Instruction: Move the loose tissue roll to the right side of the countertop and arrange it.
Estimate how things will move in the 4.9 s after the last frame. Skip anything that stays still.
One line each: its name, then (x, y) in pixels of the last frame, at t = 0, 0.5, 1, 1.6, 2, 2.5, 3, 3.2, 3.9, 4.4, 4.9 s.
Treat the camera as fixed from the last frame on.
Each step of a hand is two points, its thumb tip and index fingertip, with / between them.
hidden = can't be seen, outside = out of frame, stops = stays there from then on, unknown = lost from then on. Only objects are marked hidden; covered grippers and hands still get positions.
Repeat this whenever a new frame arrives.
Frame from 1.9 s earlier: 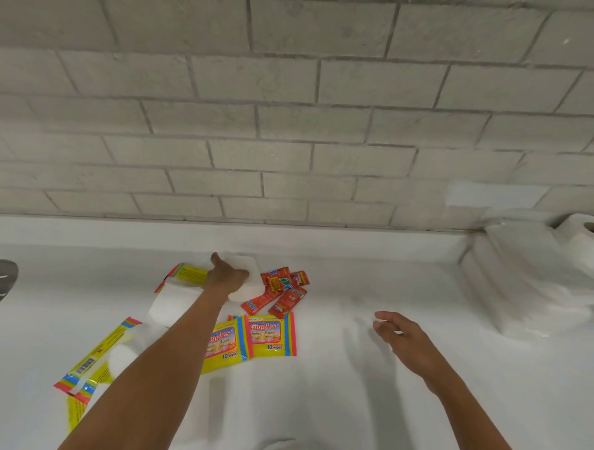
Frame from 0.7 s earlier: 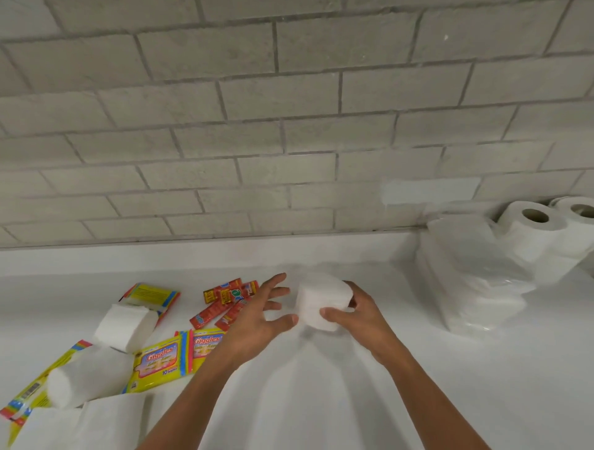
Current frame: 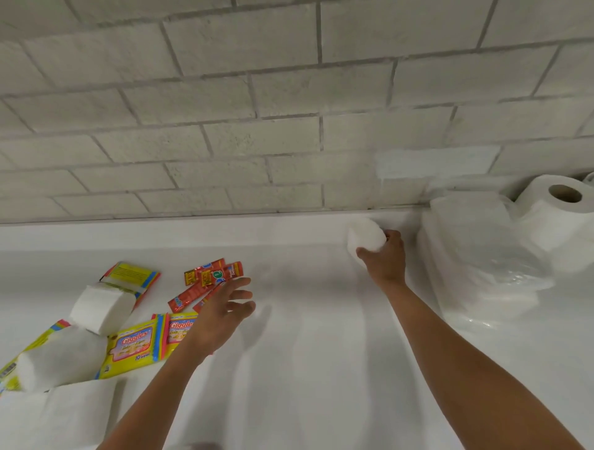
white tissue roll: outside outside outside outside outside (225, 391) (291, 300) (340, 239) (371, 209) stops
left hand: (253, 304)/(252, 281) (242, 304)/(241, 282) (180, 364)/(173, 335) outside outside/(138, 426) (219, 432)/(212, 361) (257, 331)/(249, 278) (254, 312)/(248, 272) (251, 308)/(249, 280) (243, 311)/(242, 283) (174, 326)/(172, 301)
right hand: (357, 252)/(380, 236) (352, 262)/(389, 238) (331, 310)/(357, 280) (269, 372)/(292, 330) (269, 386)/(288, 346) (228, 449)/(231, 363) (284, 330)/(298, 286) (327, 260)/(351, 234) (356, 227)/(385, 209) (356, 244)/(396, 221) (317, 310)/(354, 283)

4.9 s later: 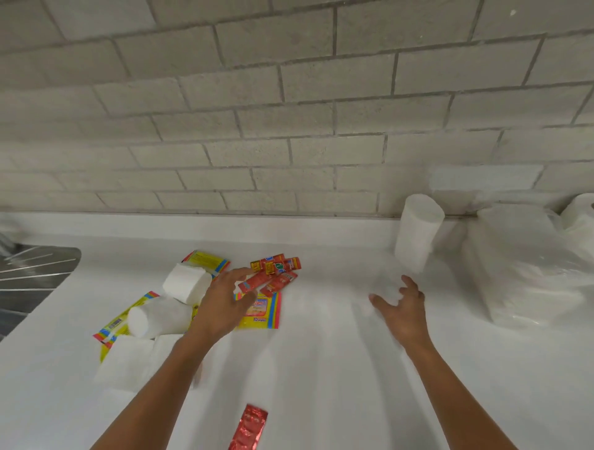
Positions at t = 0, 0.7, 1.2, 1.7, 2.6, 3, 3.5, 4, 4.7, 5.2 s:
white tissue roll: (187, 283) (185, 282) (191, 279) (209, 273) (253, 279) (286, 270) (348, 249) (371, 242) (367, 249) (367, 249)
left hand: (254, 293)/(251, 273) (178, 273)/(164, 260) (189, 277)/(183, 278) (210, 275)/(205, 254) (229, 281)/(231, 256) (215, 293)/(218, 275) (200, 294)/(202, 280) (188, 292)/(186, 280) (171, 295)/(159, 293) (163, 308)/(157, 294)
right hand: (369, 295)/(401, 276) (273, 282)/(291, 265) (253, 281)/(273, 270) (250, 280)/(267, 266) (252, 288)/(265, 262) (283, 274)/(301, 253) (343, 254)/(366, 243) (362, 248)/(388, 245) (346, 276)/(375, 268) (326, 291)/(353, 281)

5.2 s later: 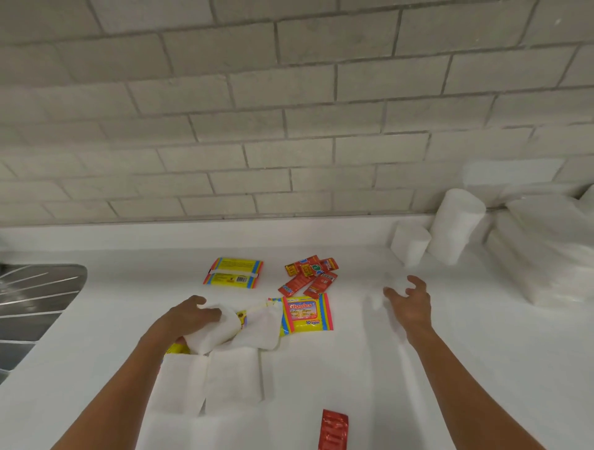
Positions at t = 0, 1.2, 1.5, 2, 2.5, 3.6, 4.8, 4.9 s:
white tissue roll with loose sheet: (213, 329) (293, 236) (350, 217) (436, 198) (449, 197) (426, 211) (413, 214) (417, 213)
left hand: (221, 317)/(203, 304) (291, 244)/(287, 215) (343, 222)/(343, 192) (425, 207)/(423, 173) (434, 208)/(435, 180) (414, 211)/(436, 196) (407, 237)/(401, 211) (401, 248)/(396, 221)
right hand: (386, 287)/(408, 276) (357, 259)/(369, 244) (384, 254)/(392, 239) (447, 237)/(451, 224) (474, 231)/(476, 216) (428, 221)/(439, 204) (420, 237)/(438, 219) (423, 243)/(441, 225)

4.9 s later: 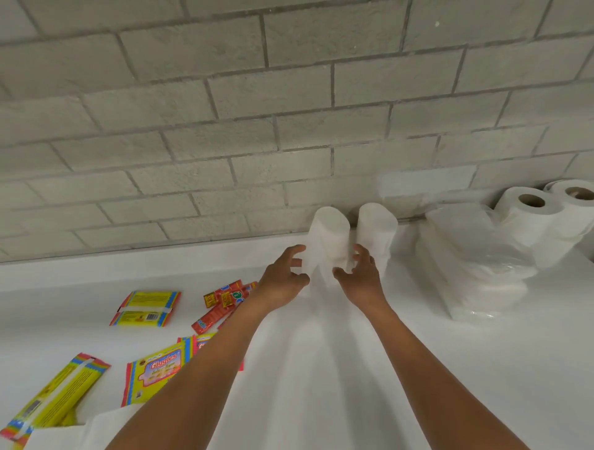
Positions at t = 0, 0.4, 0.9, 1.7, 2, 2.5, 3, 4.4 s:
white tissue roll: (107, 428) (107, 428) (107, 428) outside outside (96, 438) (126, 393) (266, 255)
white tissue roll: (54, 440) (54, 440) (54, 440) outside outside outside outside hidden
left hand: (307, 278)/(304, 246) (248, 334)/(260, 307) (104, 417)/(110, 385) outside/(44, 424) outside/(48, 420) outside/(30, 425) outside/(34, 426) (269, 263)/(251, 245)
right hand: (335, 268)/(355, 244) (309, 314)/(318, 288) (218, 378)/(224, 350) outside/(131, 431) outside/(125, 427) (75, 447)/(105, 405) (108, 406)/(130, 368) (326, 285)/(333, 269)

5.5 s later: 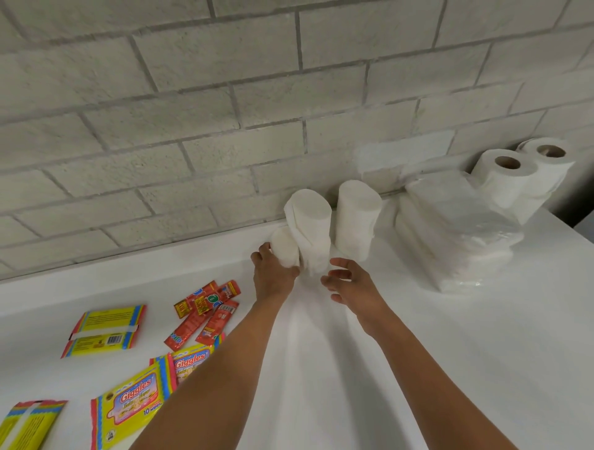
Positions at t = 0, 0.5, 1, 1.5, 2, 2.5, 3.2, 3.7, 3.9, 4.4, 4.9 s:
white tissue roll: hidden hidden outside outside outside outside (254, 261) (283, 222) stops
left hand: (302, 266)/(270, 246) (284, 279)/(261, 257) (197, 352)/(190, 329) outside outside outside (180, 374)/(169, 341) (187, 366)/(182, 341) (177, 373)/(177, 350) (151, 379)/(153, 358) (144, 370)/(145, 349)
right hand: (321, 277)/(329, 261) (306, 290)/(314, 274) (243, 349)/(249, 321) (168, 419)/(168, 390) outside/(119, 422) outside/(102, 424) (252, 274)/(270, 251) (271, 238)/(299, 225) (271, 238)/(299, 228) (265, 251)/(304, 236) (229, 317)/(248, 299)

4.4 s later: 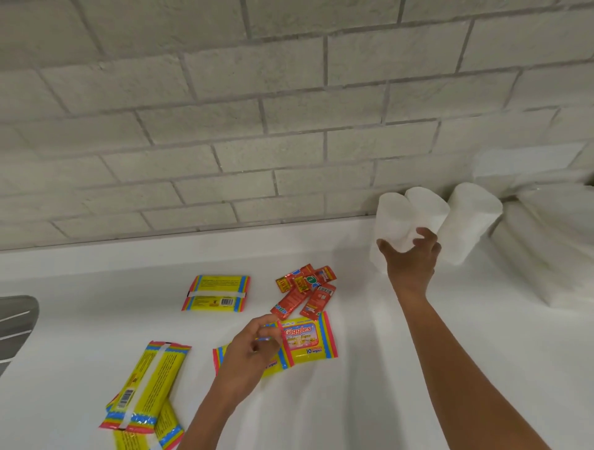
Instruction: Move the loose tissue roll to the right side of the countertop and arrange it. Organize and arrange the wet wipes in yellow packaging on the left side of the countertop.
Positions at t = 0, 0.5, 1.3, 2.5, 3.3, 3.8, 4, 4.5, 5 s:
yellow wet wipes pack: (251, 360) (251, 360) (254, 362) (158, 284) (158, 288) (161, 289) (160, 287) (151, 288) (138, 289)
yellow wet wipes pack: (216, 292) (216, 292) (216, 292) (216, 292) (214, 294) (216, 294) (218, 293) (223, 294) (201, 293)
left hand: (277, 339)/(279, 320) (265, 331)/(264, 312) (258, 372)/(242, 327) (152, 279)/(151, 268) (153, 283)/(151, 280) (155, 285)/(144, 284) (152, 280)/(141, 280) (145, 294)/(140, 285) (162, 300)/(163, 292)
right hand: (380, 240)/(417, 231) (341, 296)/(356, 283) (315, 338)/(325, 320) (250, 312)/(254, 297) (217, 304)/(224, 289) (215, 307)/(220, 286) (211, 306)/(221, 273) (212, 316)/(228, 284) (187, 297)/(188, 298)

